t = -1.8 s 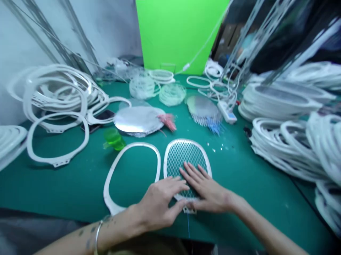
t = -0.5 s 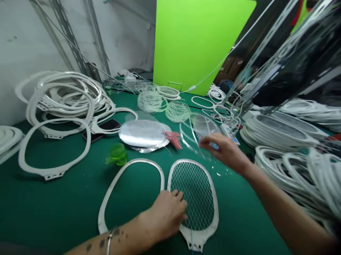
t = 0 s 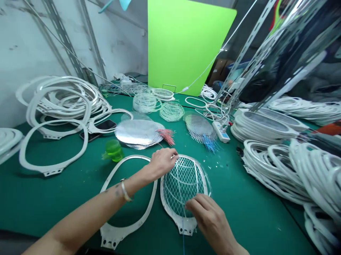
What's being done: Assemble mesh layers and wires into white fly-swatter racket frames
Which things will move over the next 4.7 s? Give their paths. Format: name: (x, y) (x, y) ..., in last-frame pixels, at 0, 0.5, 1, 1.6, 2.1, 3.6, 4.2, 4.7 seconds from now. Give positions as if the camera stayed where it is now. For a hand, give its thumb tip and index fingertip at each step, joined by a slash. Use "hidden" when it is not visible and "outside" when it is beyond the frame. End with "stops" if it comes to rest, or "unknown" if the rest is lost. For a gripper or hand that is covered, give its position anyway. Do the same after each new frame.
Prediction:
left hand: (177, 156)/(176, 158) (180, 154)/(181, 154) (179, 154)/(181, 157) (180, 154)/(180, 157) (178, 156)/(181, 157) (181, 182)/(184, 183) (177, 215)/(179, 218) (173, 212)/(180, 219)
right hand: (193, 204)/(191, 212) (190, 200)/(186, 206) (187, 201)/(184, 207) (187, 155)/(186, 157) (187, 157)/(186, 158) (204, 199)/(202, 193) (195, 240)/(186, 228) (195, 239)/(186, 228)

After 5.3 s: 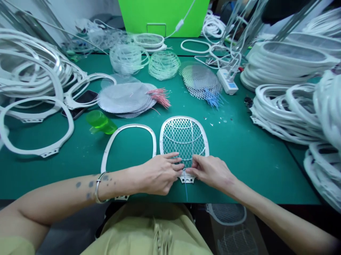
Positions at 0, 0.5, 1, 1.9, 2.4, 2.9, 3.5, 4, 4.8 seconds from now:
white racket frame with mesh: (184, 145) (182, 147) (236, 170) (219, 174) stops
white racket frame: (128, 157) (128, 157) (138, 163) (153, 153) (153, 153) (159, 152) stops
clear plastic spacer grid: (184, 142) (183, 144) (234, 167) (220, 171) stops
diamond mesh with blue wire: hidden hidden hidden (198, 68) (204, 86) (181, 145) (158, 151) (156, 149) (160, 148)
left hand: (176, 182)/(185, 176) (166, 153)/(169, 131) (163, 172)/(168, 145) (200, 62)/(197, 76) (173, 106)/(169, 95) (157, 191)/(149, 152) (115, 153)/(114, 138) (148, 158)/(153, 143) (161, 150)/(162, 136)
right hand: (188, 168)/(196, 170) (188, 167)/(188, 146) (242, 171)/(236, 157) (216, 74)/(217, 79) (212, 110)/(214, 102) (182, 172)/(192, 156) (156, 164)/(168, 156) (156, 164)/(166, 159) (157, 167)/(161, 164)

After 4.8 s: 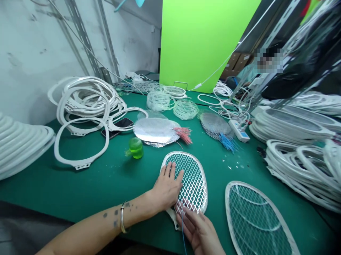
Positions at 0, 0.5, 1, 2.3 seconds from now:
left hand: (182, 185)/(183, 170) (180, 185)/(181, 168) (178, 250)/(187, 241) (190, 253)/(193, 251)
right hand: (186, 204)/(184, 202) (188, 205)/(187, 184) (181, 207)/(174, 181) unknown

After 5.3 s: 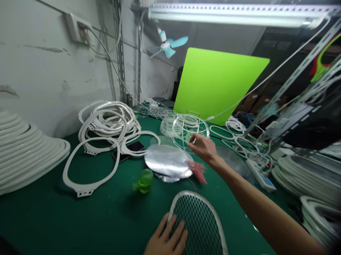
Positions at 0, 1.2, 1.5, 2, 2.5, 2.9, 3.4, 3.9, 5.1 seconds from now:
clear plastic spacer grid: (190, 132) (199, 243) (198, 242) (195, 243) (194, 245) (192, 246) (193, 244) (197, 241) (197, 241)
left hand: outside/(192, 234) (194, 191)/(194, 192) (192, 190)/(192, 191) (192, 190)/(192, 191) (193, 190)/(193, 192) (192, 190)/(193, 191) (192, 190)/(194, 193) outside outside
right hand: (190, 144)/(191, 143) outside outside outside outside (196, 194)/(203, 197) (198, 195)/(204, 197) outside outside

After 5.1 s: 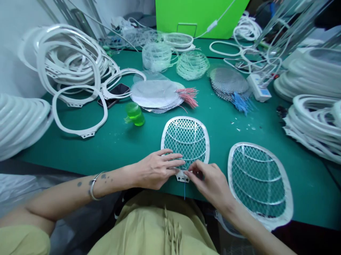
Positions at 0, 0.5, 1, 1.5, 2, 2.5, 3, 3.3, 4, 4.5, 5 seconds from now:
white racket frame: (185, 145) (185, 145) (185, 145) (185, 145) (185, 145) (185, 145) (185, 145) (193, 165) (180, 155) stops
diamond mesh with blue wire: (185, 144) (185, 144) (185, 144) (185, 144) (185, 144) (185, 144) (185, 144) (192, 163) (180, 153) stops
clear plastic spacer grid: (185, 143) (185, 143) (185, 143) (185, 143) (185, 143) (185, 143) (185, 143) (192, 158) (181, 152) stops
fine silver mesh with red wire: (157, 94) (157, 94) (157, 94) (157, 94) (156, 92) (160, 63) (225, 146) (219, 150) (184, 151) stops
left hand: (172, 174)/(180, 173) (167, 172)/(182, 173) (173, 156)/(174, 134) (157, 74)/(157, 77) (152, 97)/(154, 81) (151, 68)/(163, 57) (195, 175)/(193, 143) (185, 170)/(185, 141) (160, 136)/(163, 129) (193, 144)/(191, 129) (198, 147)/(195, 129)
right hand: (186, 172)/(190, 175) (185, 170)/(190, 171) (188, 172)/(202, 143) (203, 128)/(201, 128) (160, 81)/(163, 84) (173, 60)/(168, 67) (232, 173)/(226, 163) (220, 175)/(215, 164) (183, 167)/(184, 163) (180, 166)/(182, 166) (180, 166)/(180, 166)

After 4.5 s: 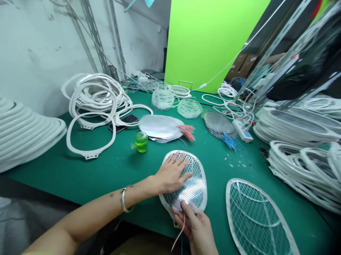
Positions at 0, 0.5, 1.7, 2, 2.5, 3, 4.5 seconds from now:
right hand: (180, 197)/(181, 200) (180, 198)/(179, 199) (181, 196)/(179, 195) (195, 222)/(187, 218) (175, 207)/(180, 167) (176, 206)/(174, 174) (180, 219)/(175, 173)

